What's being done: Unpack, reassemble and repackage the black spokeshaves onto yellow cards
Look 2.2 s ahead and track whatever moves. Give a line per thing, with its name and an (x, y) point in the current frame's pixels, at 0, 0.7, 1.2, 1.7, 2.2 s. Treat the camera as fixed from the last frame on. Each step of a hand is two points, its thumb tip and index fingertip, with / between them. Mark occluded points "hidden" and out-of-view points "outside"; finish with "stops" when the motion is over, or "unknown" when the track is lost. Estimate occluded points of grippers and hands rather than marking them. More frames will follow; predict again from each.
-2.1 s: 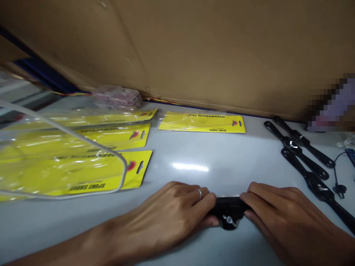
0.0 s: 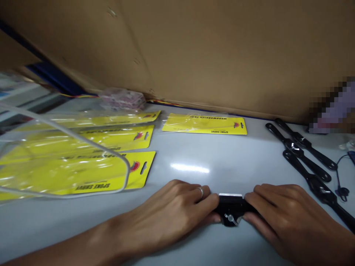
left hand: (222, 214)/(207, 214) (227, 235)/(208, 215) (226, 225)/(207, 215) (229, 228)/(209, 216) (227, 229)/(209, 216)
right hand: (252, 203)/(250, 215) (244, 214)/(248, 210) (246, 214)/(248, 209) (231, 215)/(238, 238) (251, 227)/(233, 223)

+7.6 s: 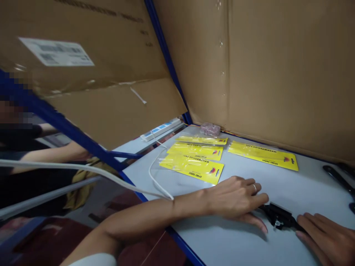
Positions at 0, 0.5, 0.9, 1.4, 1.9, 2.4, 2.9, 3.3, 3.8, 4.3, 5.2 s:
black spokeshave: (279, 216) (290, 215) (298, 214) (307, 214) (313, 199) (316, 199) (319, 200) (319, 200) (293, 218) (281, 224) (278, 225)
yellow backing card with white reverse: (201, 140) (201, 140) (203, 138) (229, 145) (250, 160) (272, 190) outside (286, 158) stops
clear plastic blister cover: (197, 139) (197, 139) (201, 135) (231, 151) (257, 168) (277, 191) (265, 190) (259, 212) (262, 237) (280, 229) (277, 234)
left hand: (272, 240)/(257, 204) (198, 142)/(206, 129) (190, 140)/(196, 136) (230, 149)/(233, 148) (252, 165)/(255, 155) (254, 200)/(274, 185) (256, 204)/(272, 183) (256, 232)/(266, 201) (252, 255)/(267, 219) outside/(281, 198) (258, 234)/(267, 203)

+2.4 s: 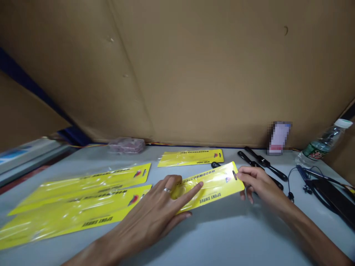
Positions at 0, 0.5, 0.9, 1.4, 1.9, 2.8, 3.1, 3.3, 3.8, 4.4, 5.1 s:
black spokeshave: (235, 178) (234, 178) (234, 178) (220, 202) (208, 214) (209, 215) (208, 212) (209, 213) (211, 214) (210, 208) (209, 210)
yellow backing card with white reverse: (204, 187) (264, 151) (216, 154) stops
clear plastic blister cover: (199, 188) (190, 193) (191, 215) (195, 237) (208, 219) (210, 223) (207, 219) (209, 220) (210, 222) (210, 214) (209, 227)
left hand: (187, 205)/(201, 183) (187, 210)/(199, 182) (192, 235)/(200, 199) (189, 262)/(200, 216) (212, 249)/(210, 190) (196, 235)/(201, 201) (192, 234)/(199, 190) (192, 243)/(203, 197) (183, 233)/(195, 203) (182, 207)/(187, 204) (182, 214)/(187, 219)
right hand: (232, 176)/(234, 186) (295, 142)/(297, 147) (252, 170)/(255, 174) (241, 206)/(238, 209) (236, 197)/(236, 189) (241, 231)/(232, 208) (242, 180)/(241, 172) (251, 166)/(250, 162) (245, 168)/(244, 170) (233, 211)/(230, 204) (228, 233)/(223, 205)

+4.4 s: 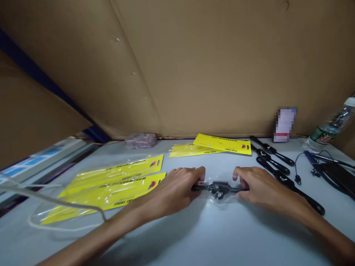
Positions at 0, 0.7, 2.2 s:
black spokeshave: (220, 190) (219, 190) (209, 202)
clear plastic blister cover: (220, 194) (221, 204) (211, 207)
left hand: (194, 190)/(198, 187) (194, 193)/(199, 199) (196, 194)/(199, 158)
right hand: (241, 193)/(237, 187) (238, 211)/(231, 188) (237, 155)/(232, 138)

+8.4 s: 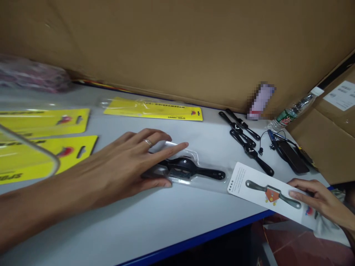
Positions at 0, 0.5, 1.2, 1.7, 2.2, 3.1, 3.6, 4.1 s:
black spokeshave: (183, 167) (182, 165) (179, 164) (185, 171) (189, 173) (187, 151) (186, 142) (181, 139)
yellow backing card with white reverse: (272, 195) (270, 194) (268, 193) (268, 213) (268, 238) (228, 205) (232, 198) (223, 192)
clear plastic blister cover: (184, 171) (183, 169) (181, 168) (185, 176) (190, 178) (198, 153) (196, 146) (194, 142)
left hand: (172, 175)/(187, 146) (170, 172)/(186, 143) (169, 171)/(185, 143) (175, 181)/(193, 150) (197, 154)/(192, 138) (197, 138)/(195, 127) (181, 122)/(180, 119) (180, 122)/(183, 121)

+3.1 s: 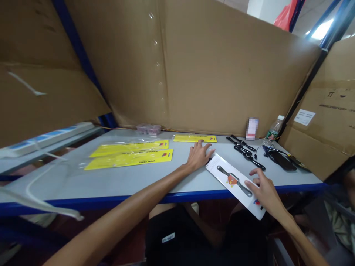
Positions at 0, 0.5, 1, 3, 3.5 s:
black spokeshave: (208, 160) (207, 156) (204, 154) hidden hidden
yellow backing card with white reverse: (233, 181) (236, 181) (230, 175) (218, 159) (223, 161)
left hand: (213, 150)/(211, 145) (204, 144)/(203, 143) (204, 143)/(205, 144) unknown
right hand: (248, 180)/(251, 177) (258, 199)/(259, 208) (250, 190)/(252, 199) (243, 168)/(243, 175) (242, 167)/(245, 174)

